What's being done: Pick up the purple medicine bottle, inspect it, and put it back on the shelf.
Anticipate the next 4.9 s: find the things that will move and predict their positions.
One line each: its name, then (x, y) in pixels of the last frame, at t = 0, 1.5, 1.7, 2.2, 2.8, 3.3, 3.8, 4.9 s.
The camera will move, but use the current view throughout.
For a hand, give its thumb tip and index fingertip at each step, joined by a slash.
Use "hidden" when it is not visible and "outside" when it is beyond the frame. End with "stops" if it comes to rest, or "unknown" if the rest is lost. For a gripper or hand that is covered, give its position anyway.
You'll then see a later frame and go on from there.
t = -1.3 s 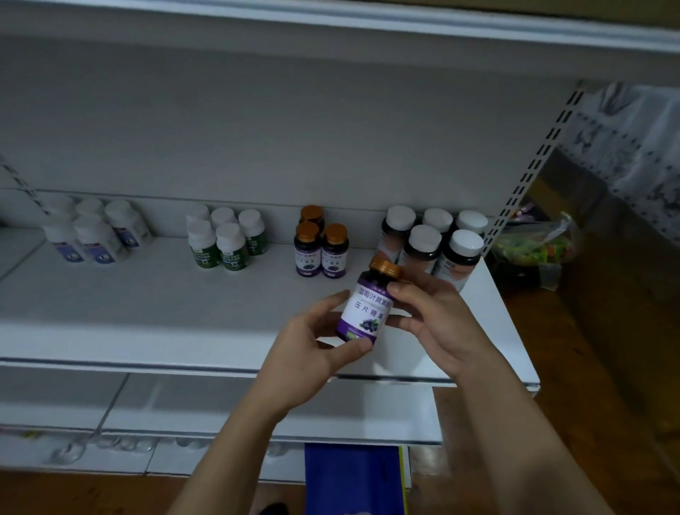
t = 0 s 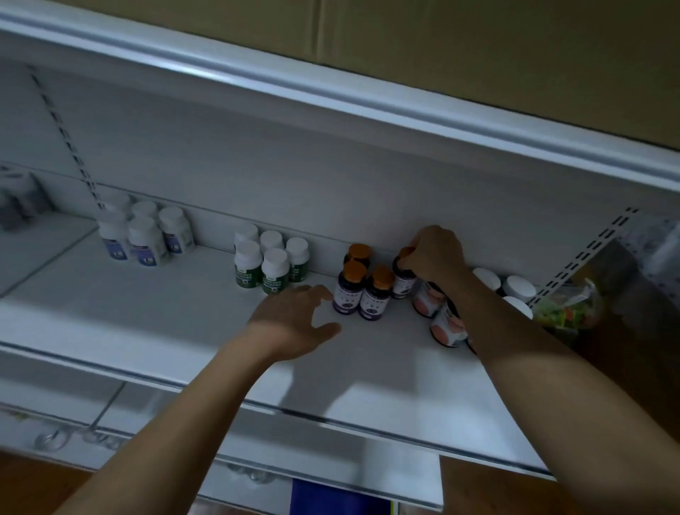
purple-label bottle with orange cap: (405, 274) hidden (383, 262) stops
purple-label bottle with orange cap: (358, 256) (347, 249) (343, 227) (318, 337) (361, 420) (405, 399) (464, 434) (475, 453)
left hand: (341, 320)/(333, 288) (302, 292)/(300, 269) (303, 285)/(301, 262) (314, 387)/(324, 304) (354, 514)/(371, 345) (416, 472)/(408, 321) (472, 502)/(463, 354) outside/(480, 372)
right hand: (408, 263)/(421, 262) (353, 228)/(370, 223) (352, 205)/(366, 197) (341, 289)/(354, 290) (391, 359)/(366, 344) (409, 423)/(400, 359) (471, 441)/(447, 390) (488, 465)/(464, 407)

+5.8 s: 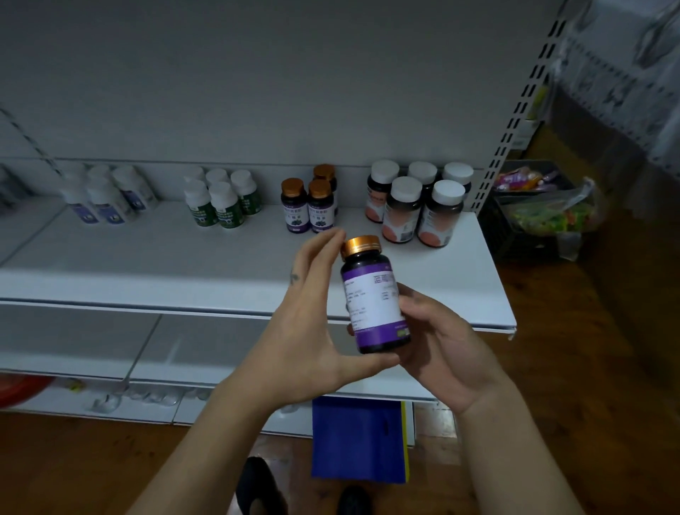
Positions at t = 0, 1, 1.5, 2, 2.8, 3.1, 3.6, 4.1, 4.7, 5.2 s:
purple-label bottle with orange cap: (374, 296) (373, 291) (370, 270) (374, 274) (377, 276) (369, 291) (386, 289) (385, 288) (392, 294) (404, 298)
left hand: (403, 363)/(352, 230) (409, 360)/(359, 229) (382, 331)/(348, 235) (370, 327)/(357, 270) (381, 323)/(363, 265) (371, 319)/(369, 274) (386, 325)/(369, 267) (396, 346)/(368, 268) (404, 333)/(379, 270) (416, 353)/(385, 285)
right hand: (389, 301)/(358, 285) (390, 310)/(360, 266) (393, 275)/(373, 245) (394, 286)/(382, 241) (401, 277)/(400, 239) (397, 283)/(390, 256) (414, 273)/(403, 261) (411, 270)/(410, 241) (428, 270)/(412, 249) (443, 261)/(426, 246)

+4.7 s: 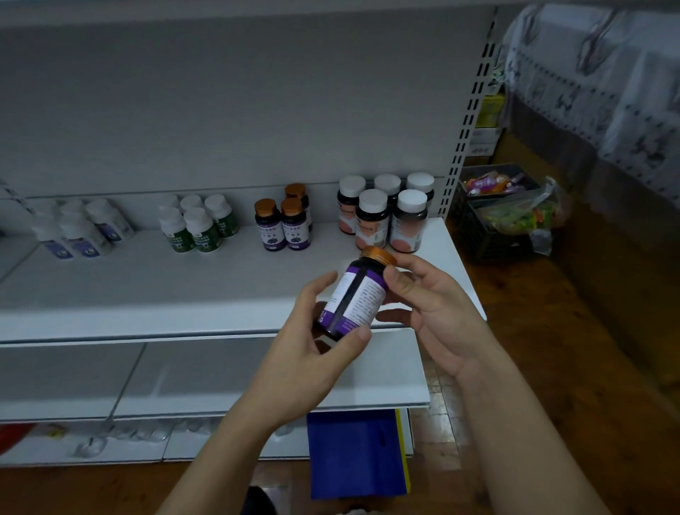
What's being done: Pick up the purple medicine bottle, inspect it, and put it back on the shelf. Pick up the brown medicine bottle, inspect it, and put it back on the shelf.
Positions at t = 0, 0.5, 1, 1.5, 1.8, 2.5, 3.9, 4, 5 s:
purple-label bottle with orange cap: (355, 297) (364, 299) (355, 293) (330, 303) (307, 302) (240, 209) (273, 195) stops
left hand: (370, 333)/(345, 277) (381, 350)/(352, 291) (352, 312)/(348, 293) (341, 344)/(329, 306) (314, 342)/(302, 301) (246, 251)/(229, 219) (240, 238)/(235, 213) (252, 237)/(248, 208) (367, 270)/(350, 236)
right hand: (387, 273)/(375, 255) (400, 263)/(386, 251) (387, 248)/(374, 250) (335, 258)/(340, 258) (308, 264)/(314, 260) (233, 180)/(241, 173) (277, 179)/(287, 178) (300, 201)/(309, 204) (396, 219)/(410, 209)

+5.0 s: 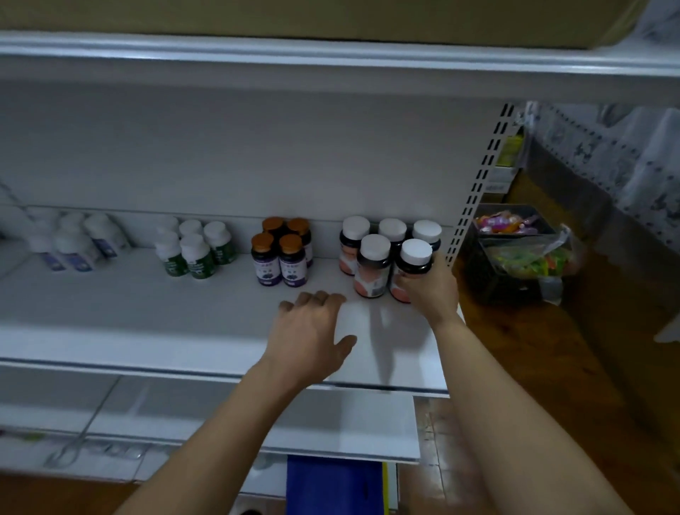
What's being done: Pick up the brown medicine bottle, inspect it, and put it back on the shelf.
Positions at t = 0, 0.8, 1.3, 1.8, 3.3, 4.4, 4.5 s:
brown bottle with white cap and pink label: (410, 270) (438, 369) (445, 373) (418, 375) (418, 347) (416, 355) (414, 356)
left hand: (358, 328)/(346, 287) (433, 432)/(414, 319) (483, 482)/(436, 293) (443, 486)/(414, 296) (437, 422)/(425, 286) (428, 432)/(412, 297) (426, 434)/(414, 299)
right hand: (397, 270)/(413, 260) (429, 371)/(449, 335) (456, 362)/(436, 343) (429, 406)/(397, 348) (432, 372)/(416, 326) (445, 383)/(409, 338) (439, 388)/(409, 339)

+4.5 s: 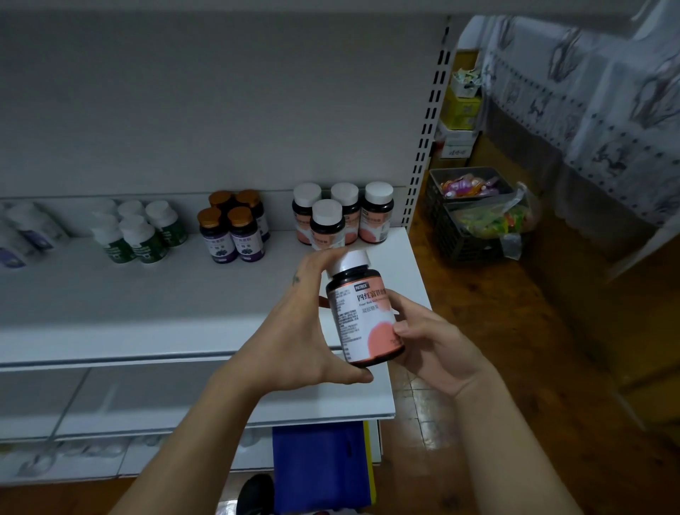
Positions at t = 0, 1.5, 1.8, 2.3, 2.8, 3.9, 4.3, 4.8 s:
brown bottle with white cap and pink label: (362, 310) (370, 327) (372, 320) (367, 308) (362, 310) (360, 302) (347, 307) (336, 316)
left hand: (373, 379)/(354, 253) (372, 397)/(362, 267) (376, 392)/(363, 257) (373, 375)/(359, 245) (375, 384)/(346, 245) (372, 362)/(344, 269) (366, 356)/(335, 270) (367, 364)/(331, 282)
right hand: (382, 334)/(359, 295) (379, 363)/(370, 275) (378, 353)/(376, 266) (365, 328)/(361, 290) (378, 332)/(362, 301) (372, 323)/(371, 286) (364, 324)/(360, 291) (352, 326)/(345, 295)

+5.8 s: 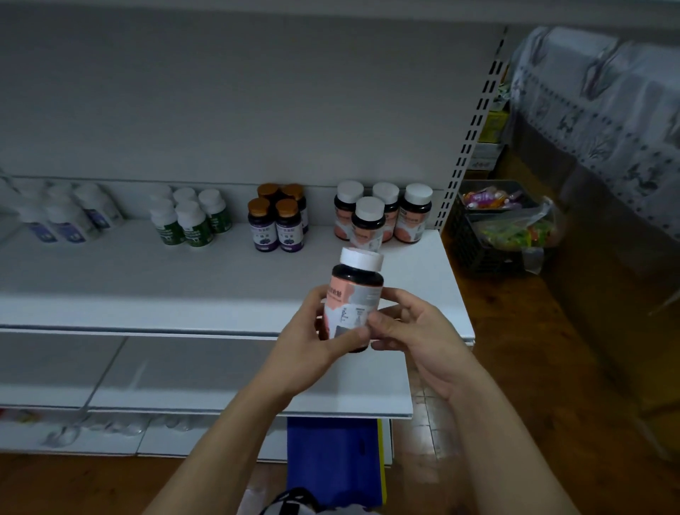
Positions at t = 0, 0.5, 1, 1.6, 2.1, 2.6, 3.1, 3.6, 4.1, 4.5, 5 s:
brown bottle with white cap and pink label: (352, 299) (296, 275) (297, 264) (389, 194) (393, 194) (340, 196) stops
brown bottle with white cap and pink label: (367, 223) (367, 223) (367, 223) (367, 223) (367, 223) (362, 229) (359, 240) (357, 283) (359, 282) (346, 281) (336, 279)
left hand: (369, 332)/(348, 294) (344, 329)/(326, 285) (348, 330)/(323, 283) (364, 279)/(340, 259) (357, 274)/(334, 253) (335, 261)/(320, 233) (322, 284)/(315, 245) (340, 344)/(336, 212) (351, 337)/(348, 211) (343, 332)/(334, 208) (334, 332)/(323, 211)
right hand: (366, 313)/(364, 289) (349, 300)/(350, 284) (351, 266)/(370, 264) (406, 222)/(415, 200) (406, 216)/(410, 196) (351, 208)/(379, 197) (355, 216)/(383, 201) (365, 231)/(372, 230) (374, 245)/(353, 247) (351, 280)/(344, 259) (342, 281)/(335, 258)

